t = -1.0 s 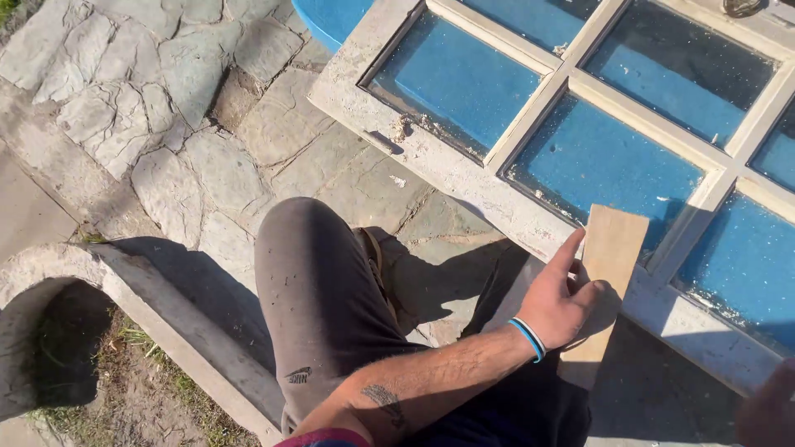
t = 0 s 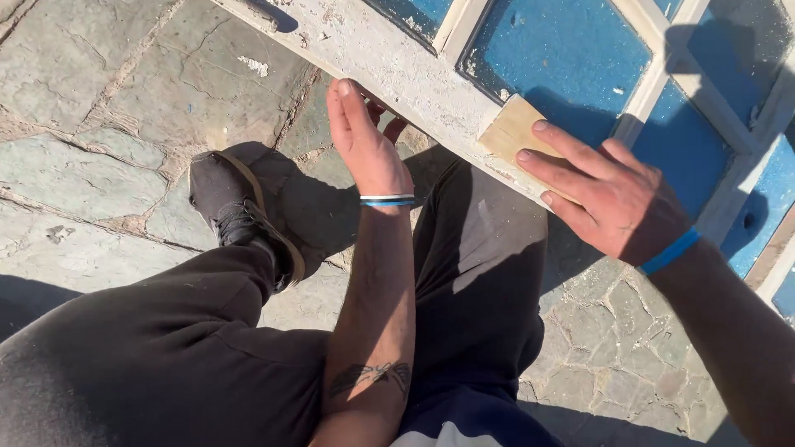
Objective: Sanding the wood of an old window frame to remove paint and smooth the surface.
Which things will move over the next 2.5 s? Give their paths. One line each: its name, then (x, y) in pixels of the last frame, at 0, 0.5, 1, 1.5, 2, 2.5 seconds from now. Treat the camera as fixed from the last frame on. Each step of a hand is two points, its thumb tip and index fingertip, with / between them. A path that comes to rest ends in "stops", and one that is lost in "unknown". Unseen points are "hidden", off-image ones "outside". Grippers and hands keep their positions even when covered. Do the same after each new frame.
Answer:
wooden sanding block: (559, 161) (615, 196) (637, 203) (641, 205) (641, 246) (627, 251)
left hand: (337, 87)/(364, 83) (406, 105)/(417, 98) (402, 103)/(410, 86) (406, 97)/(419, 81) (401, 103)/(415, 93) (400, 111)/(411, 95)
right hand: (556, 192)/(529, 156) (615, 236)/(592, 200) (610, 218)/(603, 191) (619, 217)/(611, 174) (614, 239)/(625, 236) (604, 229)/(614, 185)

